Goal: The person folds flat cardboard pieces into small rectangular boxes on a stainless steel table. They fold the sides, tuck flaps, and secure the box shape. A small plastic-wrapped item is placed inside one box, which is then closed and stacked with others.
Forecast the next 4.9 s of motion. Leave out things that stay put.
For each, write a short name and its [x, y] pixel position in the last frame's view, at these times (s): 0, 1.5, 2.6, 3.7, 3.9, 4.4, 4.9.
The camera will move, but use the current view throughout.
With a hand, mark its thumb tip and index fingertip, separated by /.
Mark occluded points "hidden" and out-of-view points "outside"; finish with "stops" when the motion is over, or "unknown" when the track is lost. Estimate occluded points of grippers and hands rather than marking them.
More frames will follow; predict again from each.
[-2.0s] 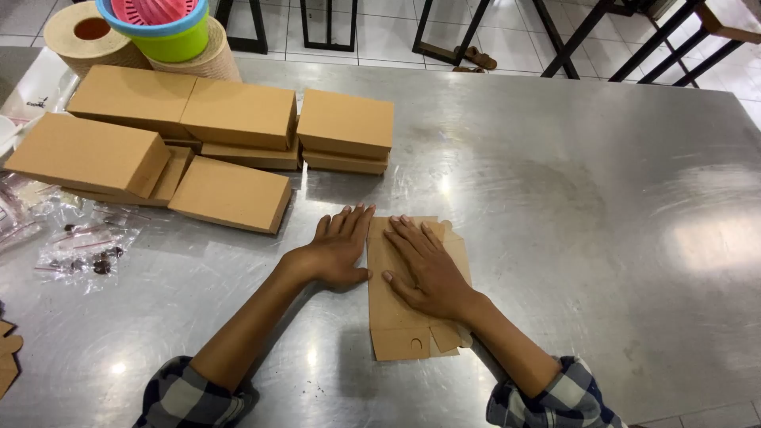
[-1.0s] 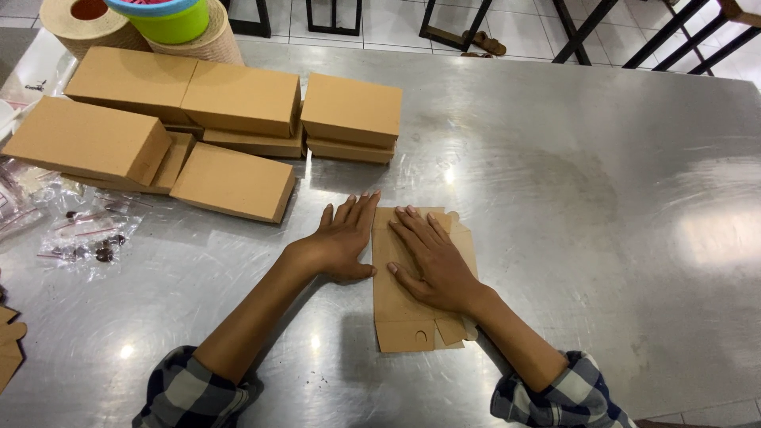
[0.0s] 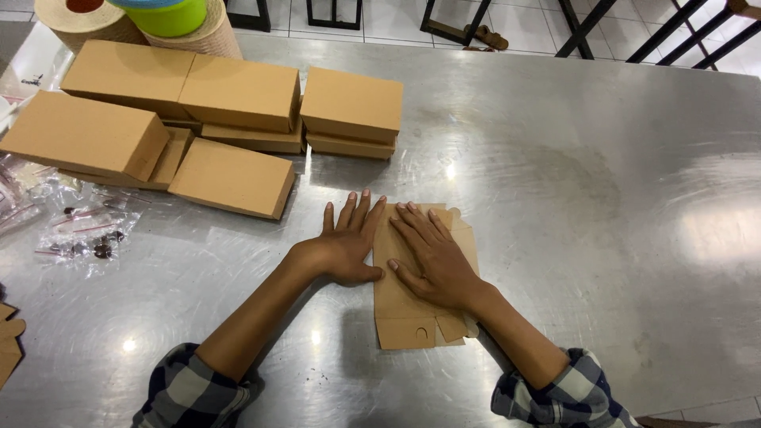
brown die-cut cardboard box blank: [424, 277] [424, 277] [426, 272] [397, 266] [379, 258] [368, 253] [390, 280]
left hand: [378, 282]/[380, 200] [376, 253]/[383, 207] [427, 349]/[434, 250] [353, 256]/[359, 208] [323, 237]/[320, 193] [307, 222]/[306, 188] [310, 239]/[321, 200]
right hand: [388, 262]/[387, 221] [389, 262]/[386, 221] [445, 209]/[435, 195] [455, 211]/[446, 205] [448, 219]/[438, 214] [444, 222]/[435, 222] [432, 234]/[429, 227]

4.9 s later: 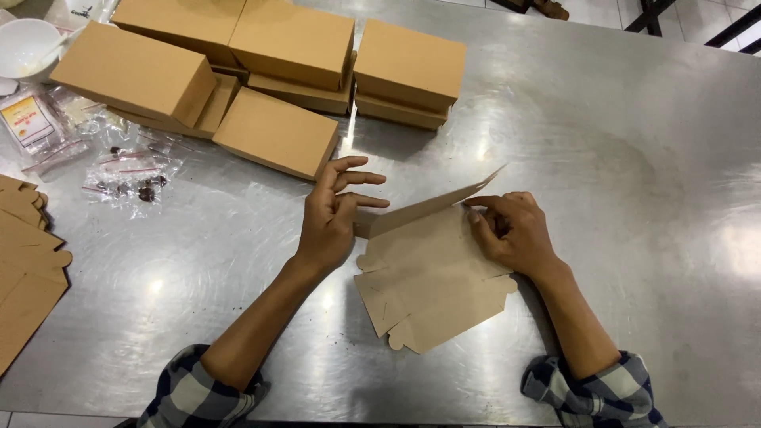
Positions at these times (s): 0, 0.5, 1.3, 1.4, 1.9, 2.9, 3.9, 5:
brown die-cut cardboard box blank: [426, 256] [428, 260] [431, 267] [426, 262] [415, 256] [406, 236] [407, 231] [415, 199]
left hand: [350, 203]/[365, 164] [343, 196]/[355, 174] [397, 221]/[362, 190] [387, 207]/[357, 192] [410, 352]/[429, 248] [439, 278]/[408, 214] [444, 317]/[452, 266] [442, 243]/[447, 239]
right hand: [474, 213]/[471, 205] [460, 220]/[459, 207] [461, 227]/[456, 208] [462, 225]/[456, 207] [462, 223]/[456, 206] [504, 196]/[498, 189] [519, 195]/[511, 198] [498, 250]/[485, 238]

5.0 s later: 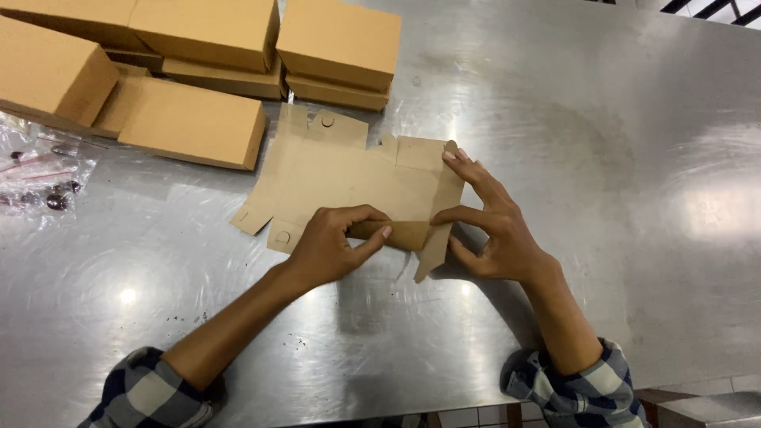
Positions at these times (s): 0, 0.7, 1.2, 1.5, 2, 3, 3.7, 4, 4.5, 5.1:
right hand: [447, 235]/[432, 224] [420, 240]/[429, 243] [414, 238]/[415, 229] [414, 243]/[410, 239] [413, 243]/[411, 243] [412, 244]/[419, 247] [409, 241]/[422, 245] [406, 242]/[422, 247] [407, 238]/[422, 245] [406, 243]/[415, 246]

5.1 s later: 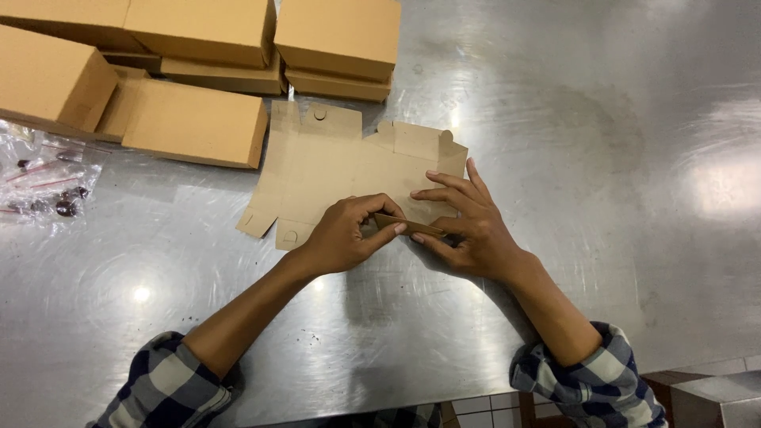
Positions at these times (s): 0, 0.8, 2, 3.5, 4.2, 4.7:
brown die-cut cardboard box blank: [353, 177] [353, 175] [353, 201] [426, 214] [411, 181] [420, 156]
left hand: [402, 228]/[404, 224] [400, 228]/[404, 223] [383, 262]/[400, 257] [336, 249]/[371, 196] [348, 203]/[344, 192] [353, 205]/[350, 189]
right hand: [414, 235]/[423, 238] [414, 234]/[420, 236] [420, 256]/[423, 254] [390, 158]/[372, 131] [351, 272]/[352, 224] [402, 188]/[395, 189]

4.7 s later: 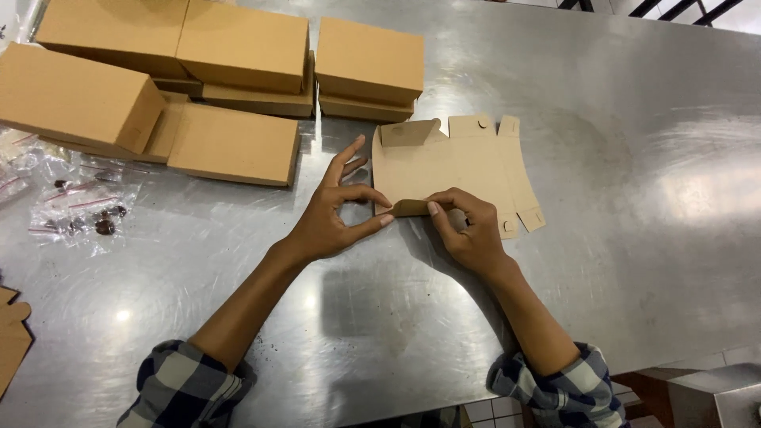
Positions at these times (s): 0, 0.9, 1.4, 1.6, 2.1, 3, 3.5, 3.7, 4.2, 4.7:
brown die-cut cardboard box blank: [449, 174] [456, 190] [457, 194] [456, 194] [455, 194] [450, 186] [438, 166] [431, 171] [440, 165] [439, 161]
left hand: [391, 219]/[388, 205] [390, 215]/[388, 217] [398, 228]/[393, 220] [396, 227]/[387, 222] [394, 226]/[386, 225] [398, 223]/[377, 224] [379, 197]/[362, 209] [381, 207]/[363, 218] [381, 221]/[403, 208] [384, 229]/[405, 218]
right hand: [430, 203]/[424, 204] [431, 204]/[421, 209] [413, 216]/[405, 221] [411, 215]/[403, 221] [411, 215]/[404, 221] [442, 205]/[434, 193] [422, 225]/[431, 215] [442, 197]/[421, 206] [449, 212]/[455, 186] [437, 224]/[438, 213]

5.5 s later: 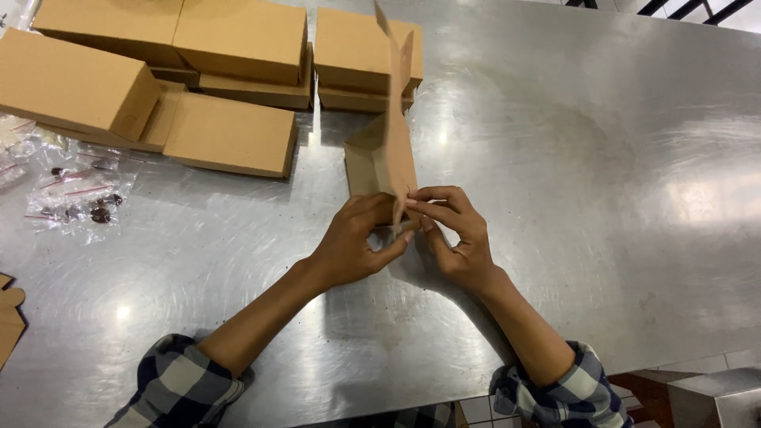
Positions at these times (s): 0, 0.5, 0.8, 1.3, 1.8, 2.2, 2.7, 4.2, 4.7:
brown die-cut cardboard box blank: [390, 160] [355, 177] [359, 177] [382, 182] [377, 183] [379, 179] [404, 181] [398, 232] [390, 234]
left hand: [416, 234]/[407, 227] [425, 226]/[418, 203] [431, 228]/[426, 207] [415, 230]/[413, 219] [413, 228]/[412, 224] [409, 223]/[407, 226] [385, 229]/[383, 239] [417, 225]/[432, 205] [421, 229]/[426, 196]
right hand: [424, 215]/[406, 202] [431, 212]/[431, 211] [419, 213]/[425, 208] [441, 210]/[451, 215] [447, 208]/[445, 224] [453, 203]/[446, 220] [479, 170]/[436, 175] [442, 221]/[449, 213] [434, 224]/[438, 217]

